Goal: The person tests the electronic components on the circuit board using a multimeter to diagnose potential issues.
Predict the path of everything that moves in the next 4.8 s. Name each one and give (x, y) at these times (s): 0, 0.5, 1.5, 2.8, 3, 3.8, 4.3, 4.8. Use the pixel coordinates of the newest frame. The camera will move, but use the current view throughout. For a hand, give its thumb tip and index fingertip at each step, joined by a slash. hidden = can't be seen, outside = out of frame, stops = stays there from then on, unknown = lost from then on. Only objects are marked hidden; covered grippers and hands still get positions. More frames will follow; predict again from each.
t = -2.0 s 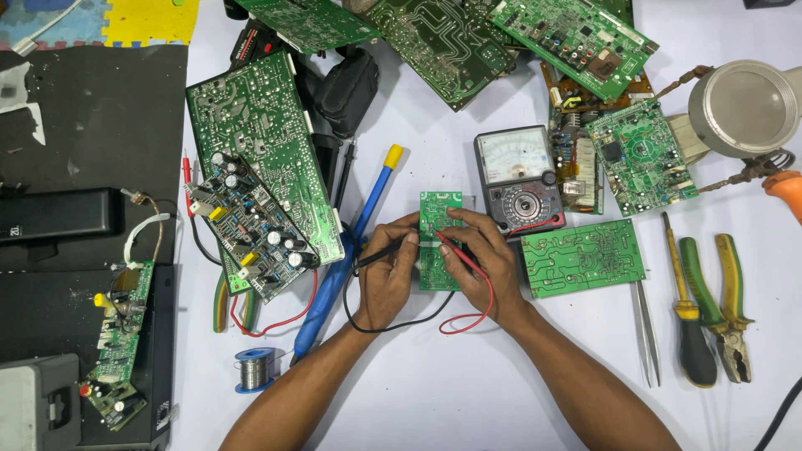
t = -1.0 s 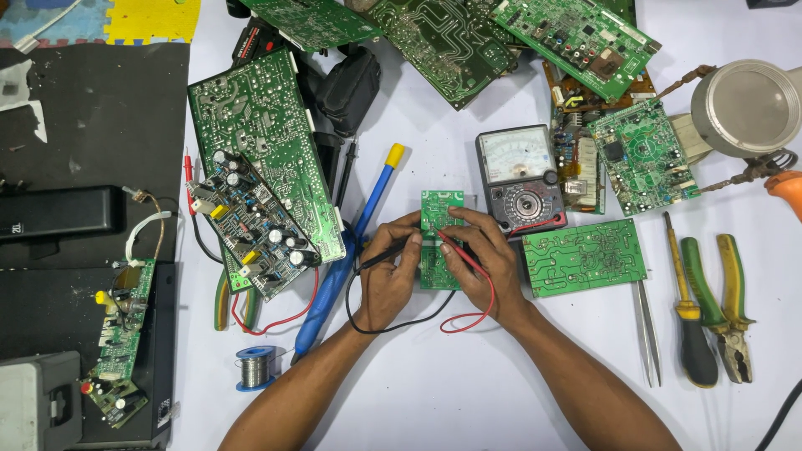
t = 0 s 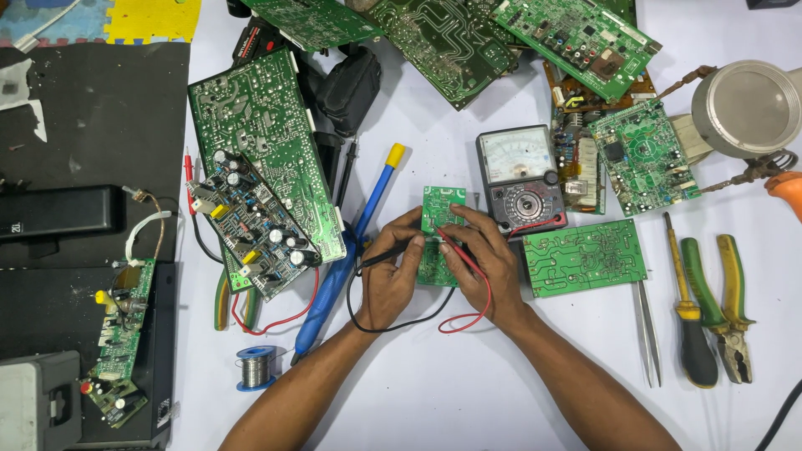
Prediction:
small green circuit board with white stripe: (441, 237) (440, 228) (437, 227) (438, 217) stops
red multimeter probe: (459, 251) (465, 249) (470, 257) (469, 248) (469, 253) (468, 258) (468, 257) (474, 264)
right hand: (444, 243)/(443, 229) (450, 240)/(446, 228) (452, 246)/(450, 238) (450, 241)/(450, 229) (447, 244)/(445, 236) (447, 250)/(444, 243) (447, 246)/(446, 240) (452, 254)/(449, 247)

